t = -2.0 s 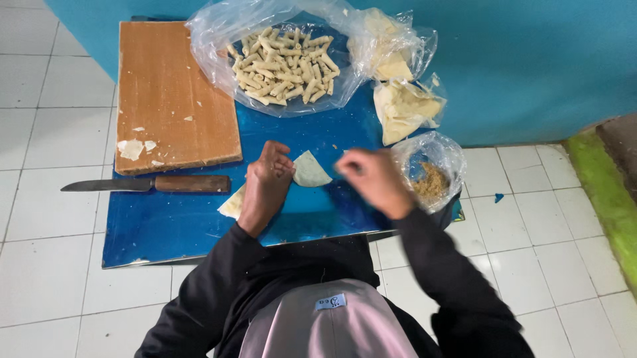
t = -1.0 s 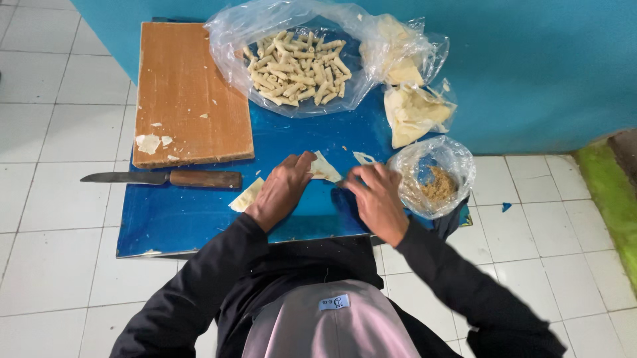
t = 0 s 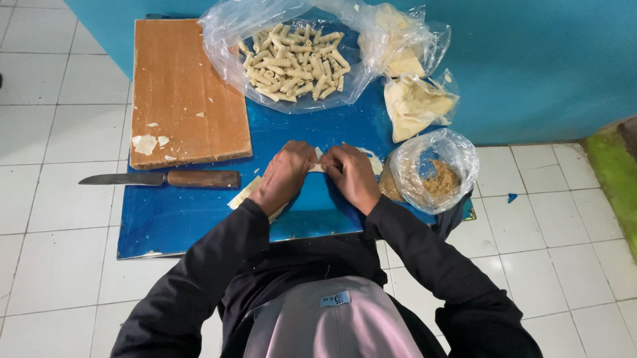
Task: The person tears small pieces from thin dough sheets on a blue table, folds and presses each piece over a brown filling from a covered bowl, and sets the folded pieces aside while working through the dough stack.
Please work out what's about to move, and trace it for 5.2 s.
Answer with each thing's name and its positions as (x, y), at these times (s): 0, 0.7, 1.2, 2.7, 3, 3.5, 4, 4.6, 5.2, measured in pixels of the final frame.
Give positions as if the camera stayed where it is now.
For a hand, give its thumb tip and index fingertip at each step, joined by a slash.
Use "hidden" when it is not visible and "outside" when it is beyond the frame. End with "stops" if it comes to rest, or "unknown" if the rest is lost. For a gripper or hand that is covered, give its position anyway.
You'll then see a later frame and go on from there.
stack of dough wrappers: (245, 196) (245, 196) (245, 196) (258, 203) (247, 199) (261, 203) stops
thin triangular dough wrapper: hidden hidden hidden hidden hidden hidden (284, 170) (309, 160) (316, 166)
left hand: (310, 161)/(311, 161) (315, 167)/(310, 158) (312, 163)/(310, 155) (257, 201)/(237, 194) (244, 201)/(236, 188) (256, 194)/(246, 184) (256, 192)/(248, 184) (290, 186)/(291, 168) (320, 172)/(306, 163)
right hand: (323, 164)/(326, 163) (319, 168)/(323, 163) (325, 163)/(323, 155) (294, 135)/(291, 129) (255, 205)/(258, 196) (270, 185)/(269, 185) (298, 160)/(292, 160) (331, 153)/(324, 146) (323, 155)/(318, 157)

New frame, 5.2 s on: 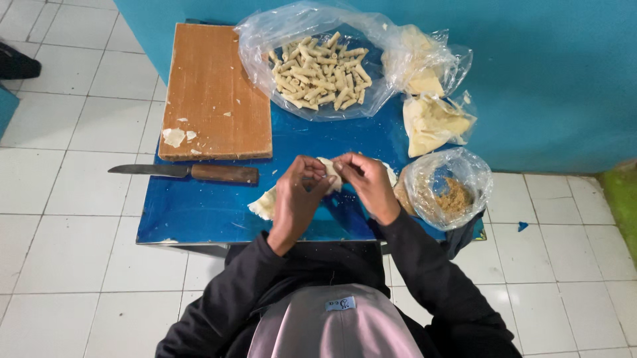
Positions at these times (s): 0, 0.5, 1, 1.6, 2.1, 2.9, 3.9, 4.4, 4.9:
thin triangular dough wrapper: (329, 174) (334, 174) (338, 166) stops
thin triangular dough wrapper: hidden hidden (316, 167) (293, 165) stops
left hand: (333, 179)/(320, 169) (335, 178)/(329, 166) (305, 166)/(303, 167) (289, 163)/(274, 159) (291, 168)/(293, 140) (329, 194)/(331, 168) (325, 193)/(322, 174) (329, 181)/(318, 170) (329, 177)/(329, 162)
right hand: (337, 164)/(332, 165) (344, 170)/(337, 172) (359, 168)/(352, 167) (334, 178)/(326, 163) (461, 130)/(441, 120) (377, 168)/(347, 158) (366, 185)/(342, 163) (461, 199)/(444, 191) (434, 180)/(438, 180)

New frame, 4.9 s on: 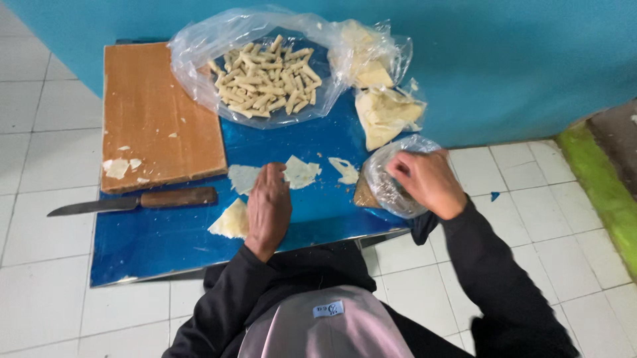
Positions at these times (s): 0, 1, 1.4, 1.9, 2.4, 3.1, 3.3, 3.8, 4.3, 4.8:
thin triangular dough wrapper: (301, 172) (304, 172) (304, 170) (297, 169) (297, 170) (295, 166) (295, 164) (297, 162) (296, 159) (286, 156)
left hand: (285, 184)/(282, 169) (292, 181)/(293, 165) (291, 181)/(291, 165) (295, 187)/(297, 173) (293, 166)/(293, 166) (290, 170)/(290, 166) (290, 168)/(288, 168) (287, 165)/(285, 163) (284, 162)/(284, 158) (227, 170)/(228, 163)
right hand: (391, 171)/(394, 170) (332, 192)/(317, 185) (334, 188)/(318, 172) (312, 180)/(305, 173) (303, 172)/(302, 169) (298, 171)/(299, 167) (299, 170)/(297, 165) (300, 168)/(298, 160) (317, 170)/(294, 155) (290, 157)/(286, 152)

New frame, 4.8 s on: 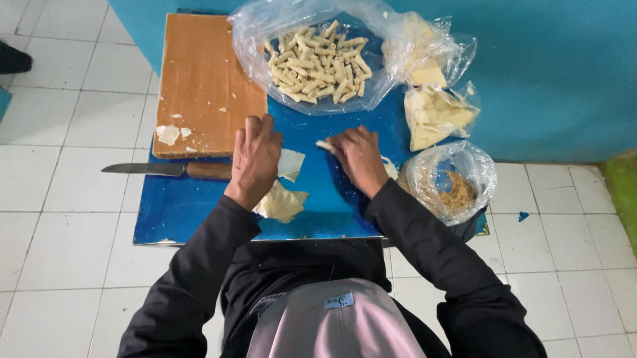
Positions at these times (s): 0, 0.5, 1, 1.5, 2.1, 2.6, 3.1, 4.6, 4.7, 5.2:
thin triangular dough wrapper: (290, 164) (324, 165) (329, 170) (326, 169) stops
left hand: (271, 152)/(273, 145) (316, 161)/(313, 157) (315, 168)/(316, 156) (312, 171)/(310, 150) (304, 171)/(303, 148) (304, 172)/(303, 149) (306, 173)/(303, 150) (306, 166)/(306, 147) (306, 168)/(305, 147) (315, 187)/(316, 156)
right hand: (332, 147)/(328, 141) (465, 147)/(439, 143) (472, 140)/(461, 138) (455, 105)/(434, 103) (346, 171)/(332, 151) (393, 163)/(366, 144) (469, 137)/(446, 112) (413, 171)/(413, 172) (355, 171)/(358, 169) (350, 192)/(328, 173)

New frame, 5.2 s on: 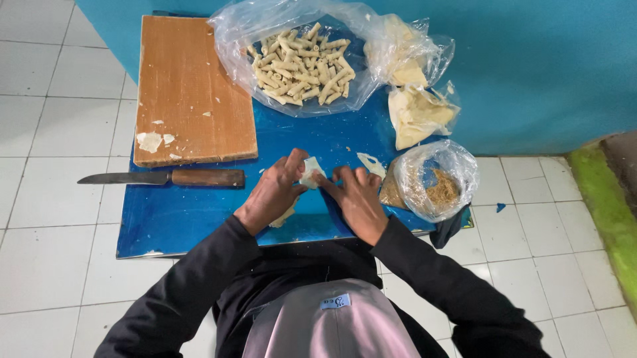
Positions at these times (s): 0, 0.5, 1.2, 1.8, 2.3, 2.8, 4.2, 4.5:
thin triangular dough wrapper: (312, 173) (318, 175) (315, 176) (315, 170) (314, 170) (313, 168) (301, 159) hidden
left hand: (305, 189)/(305, 158) (307, 178)/(312, 160) (311, 190)/(316, 170) (307, 178)/(310, 175) (312, 179)/(310, 174) (309, 174)/(308, 164) (253, 209)/(240, 192) (257, 209)/(251, 205)
right hand: (340, 193)/(317, 175) (347, 205)/(327, 195) (335, 194)/(319, 177) (322, 171)/(326, 172) (317, 176)/(320, 172) (318, 171)/(321, 168) (311, 158)/(303, 142) (296, 157)/(299, 144)

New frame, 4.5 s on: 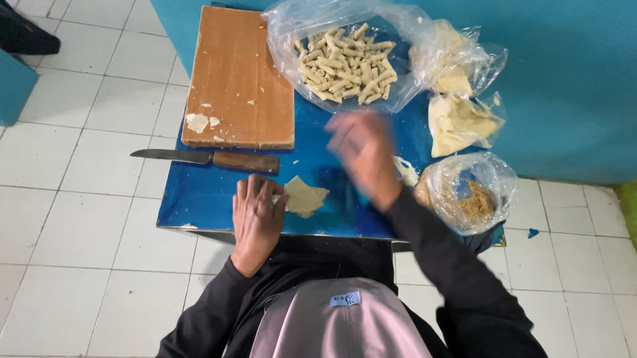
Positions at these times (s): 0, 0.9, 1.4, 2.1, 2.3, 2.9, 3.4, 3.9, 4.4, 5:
thin triangular dough wrapper: hidden (319, 179) (350, 158) (357, 157) stops
thin triangular dough wrapper: hidden (313, 181) (312, 171) (349, 167) stops
left hand: (284, 198)/(279, 193) (313, 178)/(306, 178) (307, 178)/(297, 151) (343, 168)/(337, 137) (346, 169)/(340, 137) (355, 191)/(357, 165) (358, 196)/(357, 168) (358, 196)/(356, 169) stops
right hand: (328, 151)/(332, 139) (330, 177)/(326, 178) (363, 175)/(353, 164) (362, 165)/(370, 136) (360, 164)/(370, 134) (486, 136)/(465, 120) (467, 128)/(445, 121) (457, 142)/(439, 130) (457, 142)/(437, 133) (380, 168)/(359, 159)

